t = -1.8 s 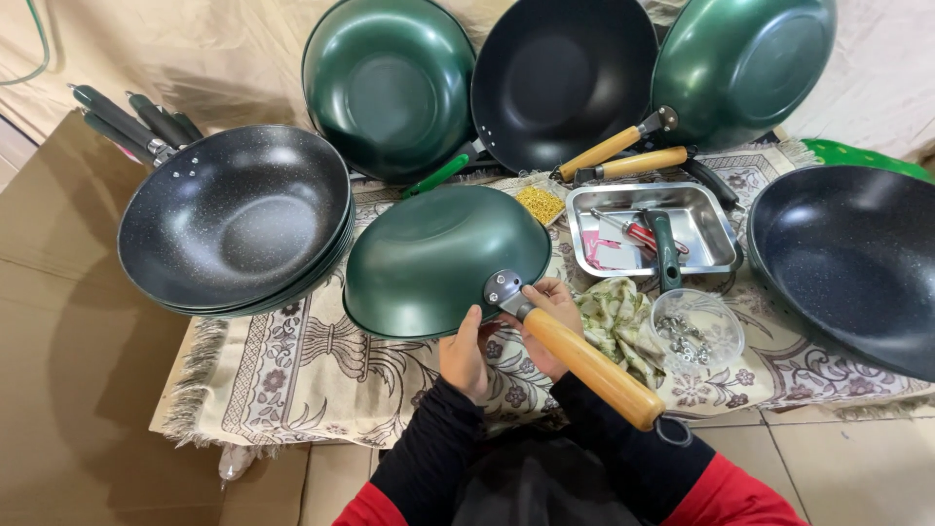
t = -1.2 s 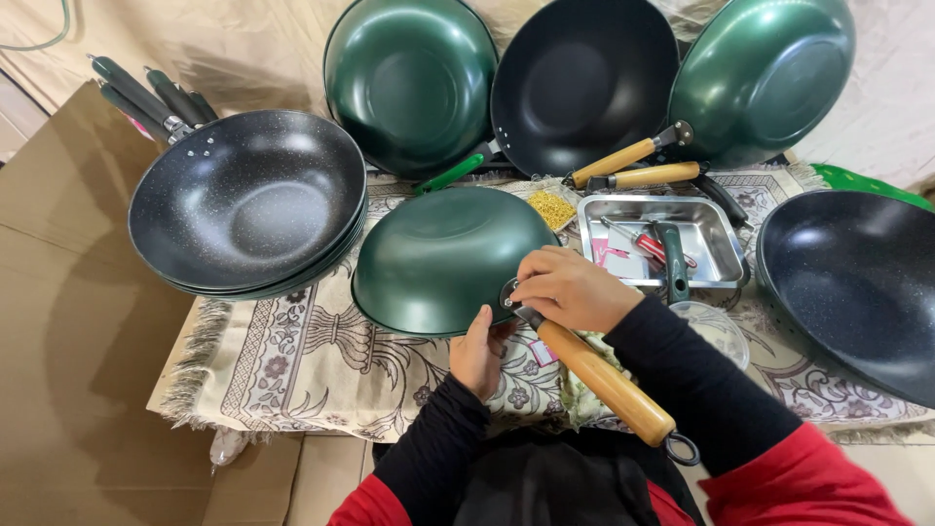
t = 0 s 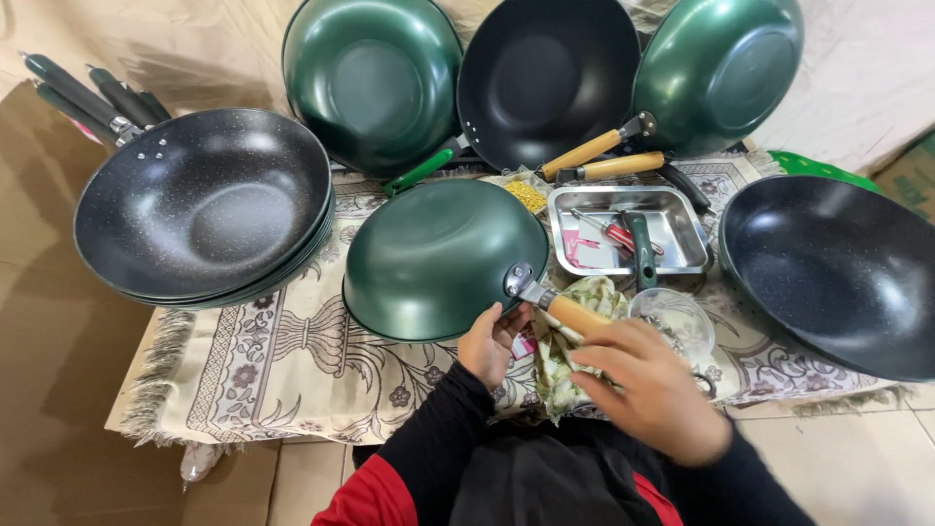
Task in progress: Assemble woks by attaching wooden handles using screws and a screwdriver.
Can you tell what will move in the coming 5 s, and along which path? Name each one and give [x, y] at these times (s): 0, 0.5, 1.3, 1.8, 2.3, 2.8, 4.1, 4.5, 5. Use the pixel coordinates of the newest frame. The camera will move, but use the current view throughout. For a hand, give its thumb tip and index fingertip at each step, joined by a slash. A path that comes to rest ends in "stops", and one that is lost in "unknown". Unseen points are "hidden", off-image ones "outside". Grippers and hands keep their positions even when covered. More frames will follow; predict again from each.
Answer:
green wok with wooden handle: [446, 260] [445, 261] [440, 263] [440, 264] [437, 263] [437, 264] [422, 265] [413, 269] [408, 272]
left hand: [498, 304]/[514, 304] [505, 293]/[522, 284] [510, 297]/[525, 293] [510, 302]/[522, 296] [508, 296]/[515, 349] [509, 298]/[516, 351] [493, 306]/[512, 297] [483, 317]/[498, 309] [475, 322]/[486, 315]
right hand: [571, 373]/[573, 360] [533, 283]/[533, 277] [525, 280]/[533, 281] [521, 278]/[531, 282] [525, 282]/[531, 280] [522, 281]/[533, 281] [663, 281]/[659, 268] [653, 302]/[651, 291] [639, 309]/[633, 309]

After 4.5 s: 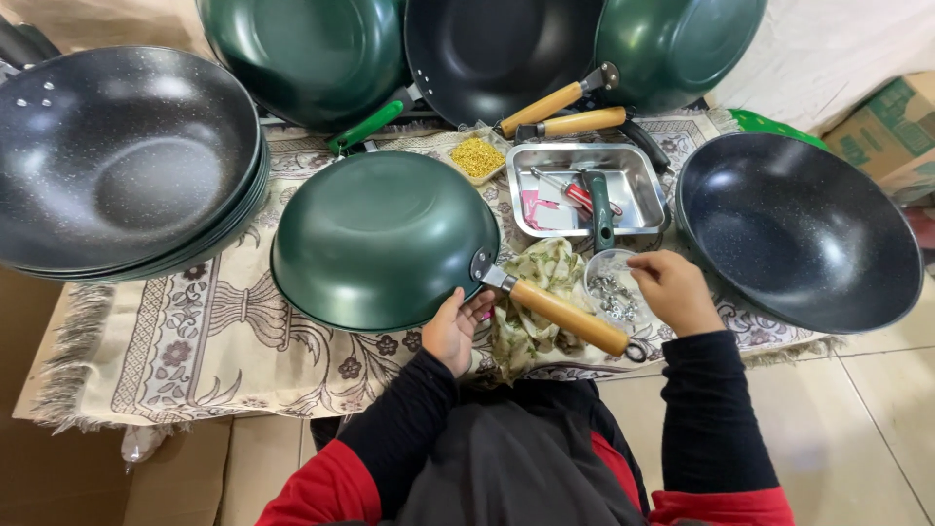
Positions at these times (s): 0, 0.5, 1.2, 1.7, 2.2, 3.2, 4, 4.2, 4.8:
green wok with wooden handle: [384, 241] [379, 244] [376, 248] [380, 253] [385, 252] [394, 254] stops
small silver screw: hidden hidden [601, 270] [509, 281] hidden hidden hidden hidden hidden
left hand: [459, 291]/[475, 282] [451, 296]/[462, 287] [428, 303]/[440, 282] [441, 301]/[440, 282] [433, 304]/[432, 283] [427, 309]/[439, 294] stops
right hand: [632, 272]/[630, 261] [617, 279]/[610, 279] [606, 277]/[603, 262] [517, 286]/[515, 275] [465, 274]/[482, 264] [463, 281]/[481, 267] [468, 277]/[489, 267] [466, 277]/[482, 264] [467, 280]/[479, 264]

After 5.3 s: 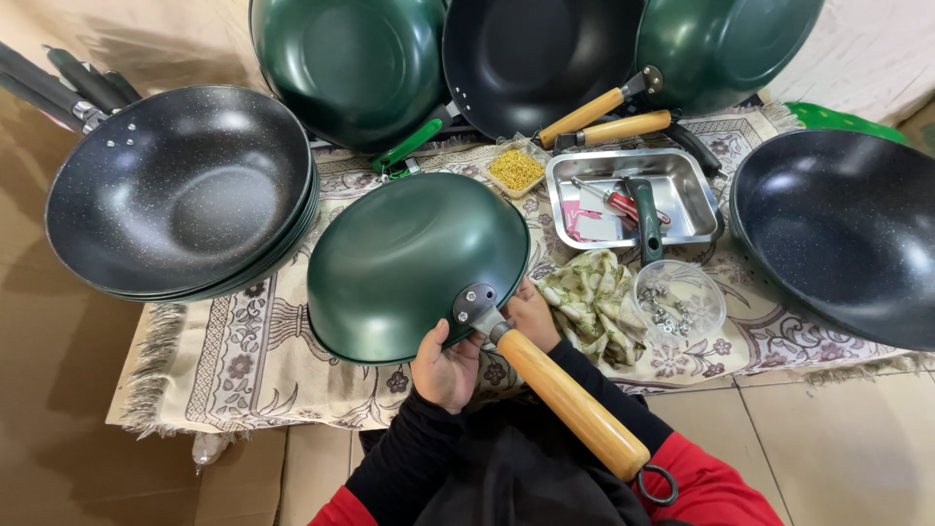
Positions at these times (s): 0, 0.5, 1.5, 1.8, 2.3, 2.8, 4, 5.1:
left hand: [446, 321]/[459, 308] [447, 321]/[457, 309] [478, 330]/[462, 309] [481, 329]/[464, 303] [493, 317]/[480, 302] [490, 311]/[476, 294] [470, 344]/[458, 329] [449, 319]/[446, 330]
right hand: [494, 290]/[506, 273] [505, 286]/[515, 292] [484, 294]/[490, 283] [487, 299]/[496, 289] [497, 294]/[502, 281] [508, 291]/[509, 280] [479, 299]/[482, 291] [597, 371]/[601, 371]

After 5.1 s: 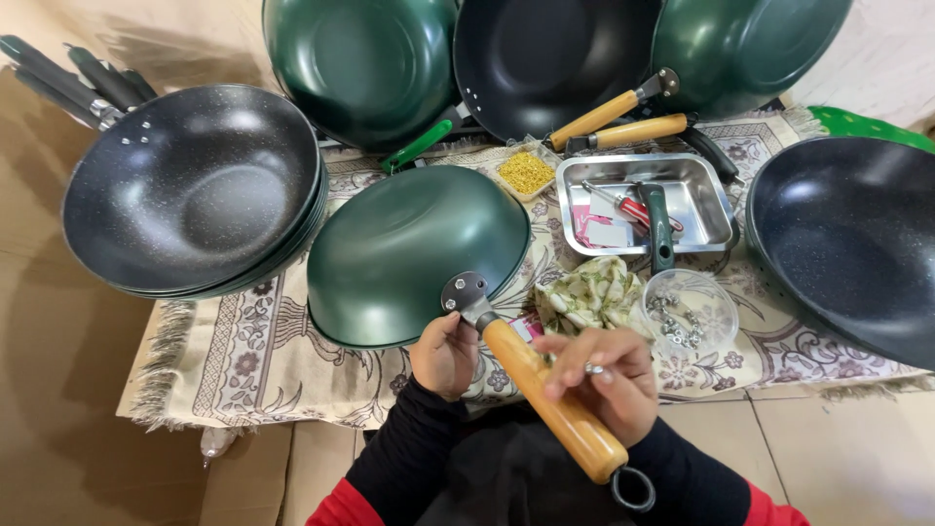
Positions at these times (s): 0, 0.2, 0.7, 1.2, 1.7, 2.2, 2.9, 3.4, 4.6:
small silver screw: [595, 370] [574, 376] [570, 381] [557, 276] hidden hidden hidden hidden hidden
left hand: [453, 315]/[450, 326] [449, 316]/[448, 323] [444, 322]/[442, 327] [465, 303]/[464, 304] [471, 299]/[469, 298] [470, 304]/[470, 303] [473, 311]/[470, 301] stops
right hand: [593, 369]/[595, 369] [578, 371]/[577, 377] [575, 372]/[573, 380] [558, 280]/[558, 273] [497, 265]/[511, 256] [488, 266]/[499, 250] [485, 269]/[502, 247] [567, 290]/[580, 270] [490, 279]/[504, 264]

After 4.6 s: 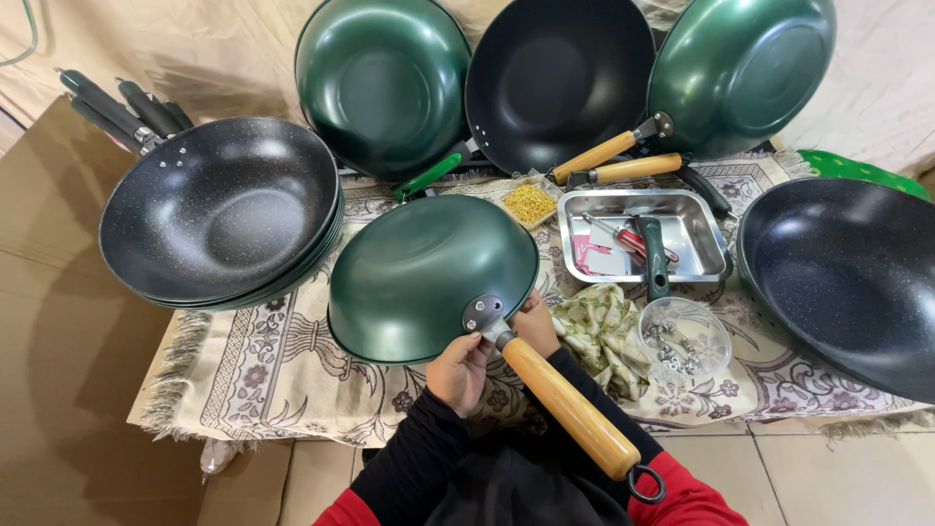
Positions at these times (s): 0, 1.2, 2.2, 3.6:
left hand: [479, 340]/[477, 333] [486, 325]/[467, 308] [489, 318]/[472, 304] [506, 335]/[493, 310]

